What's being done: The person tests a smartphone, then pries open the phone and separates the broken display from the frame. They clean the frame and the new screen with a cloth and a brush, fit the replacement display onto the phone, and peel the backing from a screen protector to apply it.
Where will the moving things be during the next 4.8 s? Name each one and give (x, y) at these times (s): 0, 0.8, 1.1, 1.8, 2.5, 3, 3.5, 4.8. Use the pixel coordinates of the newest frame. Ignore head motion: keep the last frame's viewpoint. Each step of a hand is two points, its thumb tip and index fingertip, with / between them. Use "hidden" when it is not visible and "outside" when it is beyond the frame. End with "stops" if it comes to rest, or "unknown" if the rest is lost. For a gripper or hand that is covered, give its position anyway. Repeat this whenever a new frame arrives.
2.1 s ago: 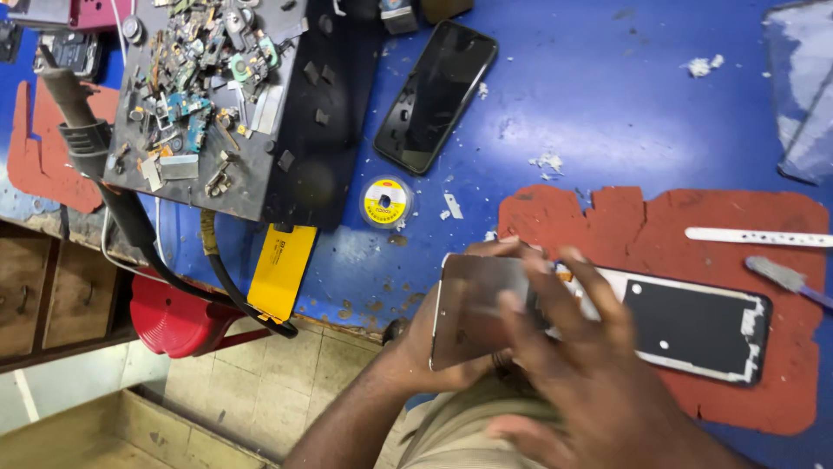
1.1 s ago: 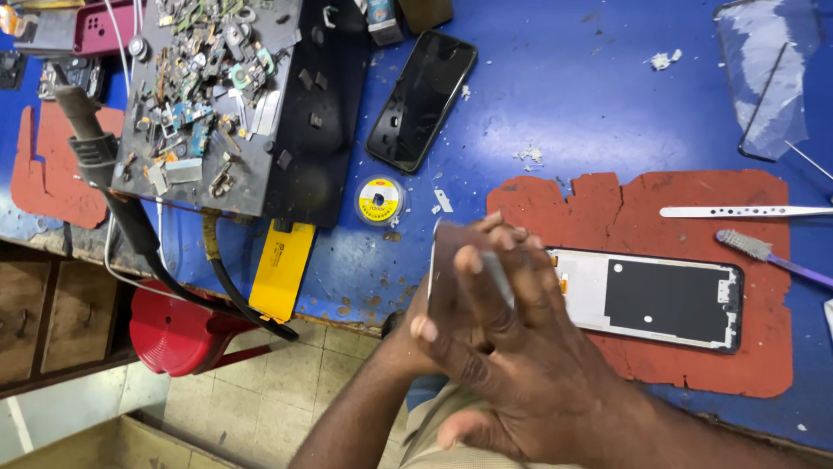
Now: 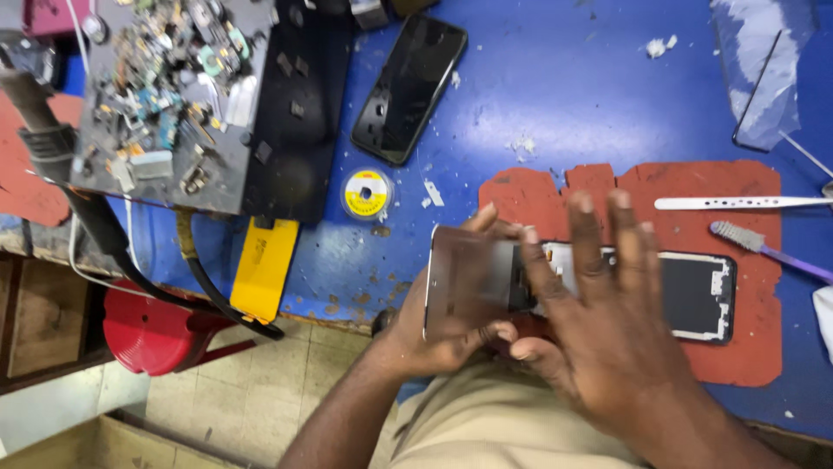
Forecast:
replacement display panel: (474, 281) (473, 276) (465, 285) (460, 294) (465, 292) (469, 284) (476, 285) hidden
left hand: (522, 334)/(484, 212) (523, 331)/(485, 213) (514, 326)/(469, 201) (523, 321)/(524, 244) (517, 329)/(487, 222) (490, 308)/(463, 208) (528, 336)/(504, 231) (379, 313)/(391, 285)
right hand: (504, 344)/(520, 230) (510, 376)/(541, 254) (487, 405)/(528, 286) (491, 350)/(530, 246) (489, 350)/(530, 216) (468, 443)/(446, 317) (509, 438)/(511, 366) (641, 353)/(649, 233)

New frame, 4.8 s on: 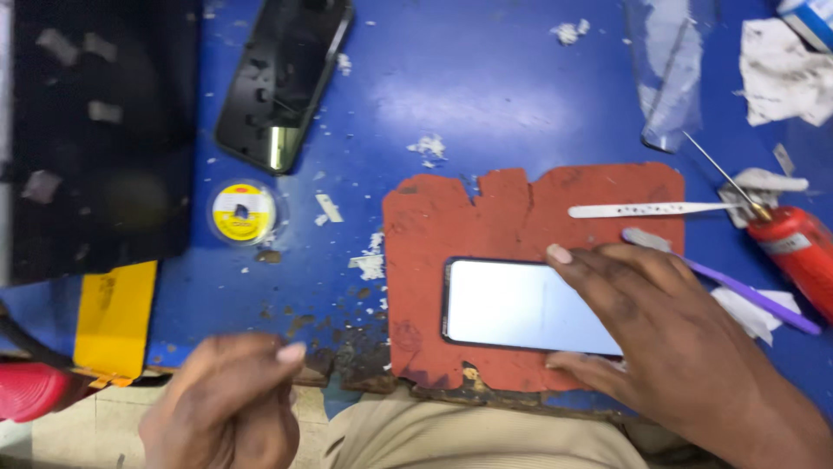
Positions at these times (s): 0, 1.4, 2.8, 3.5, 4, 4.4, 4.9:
smartphone with dark blue frame: (547, 307) (481, 306) (529, 299) stops
clear plastic sleeve: hidden outside outside outside outside outside (726, 310)
left hand: (266, 366)/(274, 338) (390, 307)/(550, 323) outside (277, 391)/(292, 376) (294, 389)/(309, 395) (404, 307)/(416, 288) (718, 298)/(706, 297)
right hand: (556, 366)/(561, 247) (641, 375)/(671, 325) outside outside outside outside (822, 302)/(812, 290)

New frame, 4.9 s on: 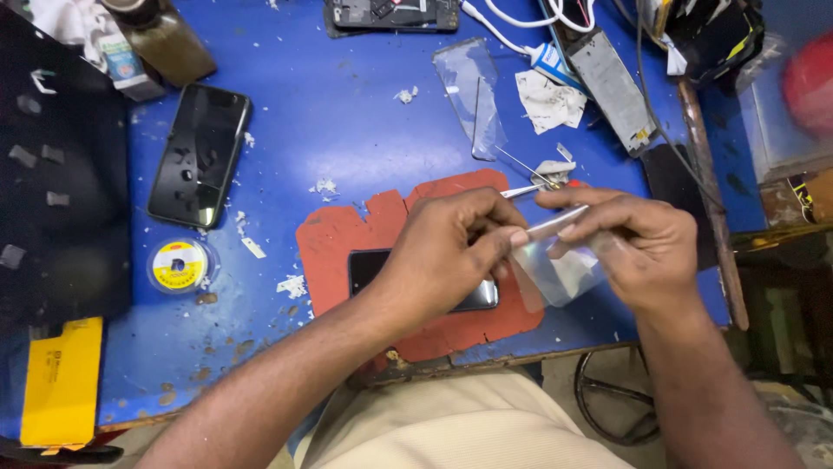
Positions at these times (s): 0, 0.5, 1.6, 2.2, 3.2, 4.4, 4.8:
clear plastic sleeve: (562, 258) (553, 267) (514, 288) (524, 262) (439, 270) (444, 278) (443, 278)
left hand: (519, 237)/(517, 240) (511, 251)/(514, 238) (457, 272)/(467, 278) (433, 302)/(441, 288) (280, 314)/(277, 300) (272, 318)/(269, 305) (272, 318)/(269, 305)
right hand: (582, 227)/(572, 220) (539, 257)/(549, 219) (512, 333)/(510, 282) (471, 280)/(484, 259) (381, 286)/(373, 262) (379, 289)/(367, 268) (378, 289)/(366, 268)

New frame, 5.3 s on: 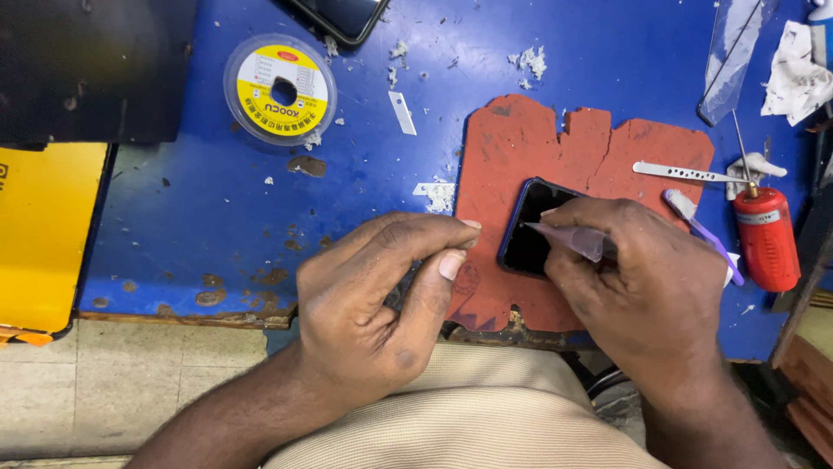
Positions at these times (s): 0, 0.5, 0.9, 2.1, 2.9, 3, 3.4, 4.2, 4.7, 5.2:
clear plastic sleeve: (573, 240) (566, 241) (563, 246) stops

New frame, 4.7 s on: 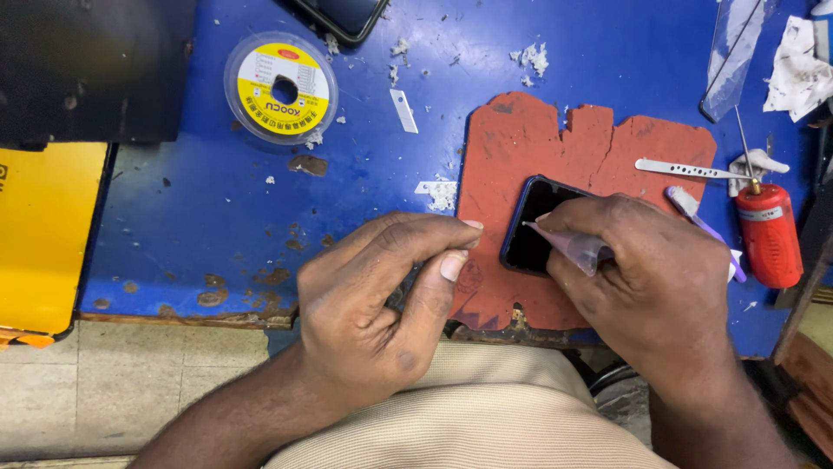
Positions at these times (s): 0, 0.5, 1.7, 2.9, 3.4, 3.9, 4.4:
clear plastic sleeve: (573, 246) (573, 249) hidden hidden hidden (777, 93) (777, 93)
purple toothbrush: (707, 231) (707, 231) (707, 231) hidden hidden (729, 125) (611, 249)
left hand: (447, 250)/(459, 229) (448, 251)/(462, 230) (462, 255)/(476, 244) (472, 248)/(490, 225) (471, 253)/(491, 226) (473, 253)/(486, 235) (466, 249)/(477, 229)
right hand: (554, 241)/(557, 220) (554, 239)/(558, 221) outside unknown

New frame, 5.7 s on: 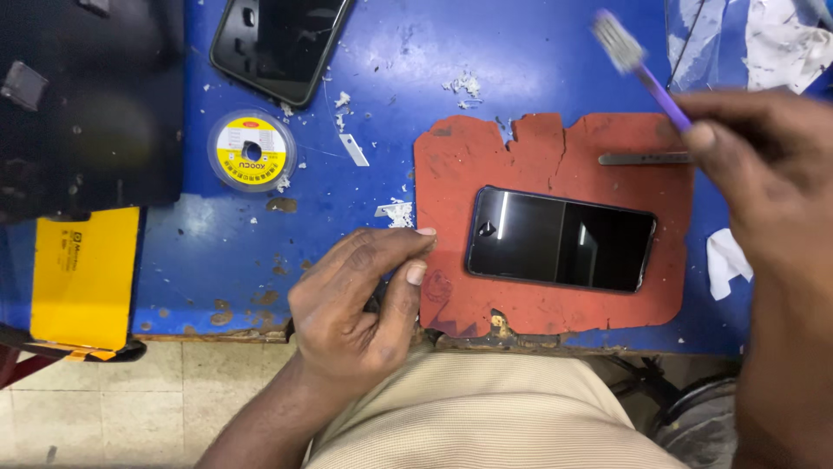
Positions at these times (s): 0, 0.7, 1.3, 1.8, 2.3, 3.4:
purple toothbrush: (666, 102) (556, 8) (540, 7) stops
small white cloth: (726, 261) (726, 261) (726, 261) (779, 277) (715, 359) (437, 152)
left hand: (413, 256)/(418, 237) (484, 297)/(500, 184) (483, 301)/(495, 190) (388, 320)/(390, 297) (720, 354)/(717, 336) (451, 146)/(452, 138)
right hand: (686, 132)/(685, 105) (656, 42)/(668, 27) (823, 266)/(826, 258) outside/(828, 269) (790, 322)/(775, 317) (709, 273)/(717, 269)

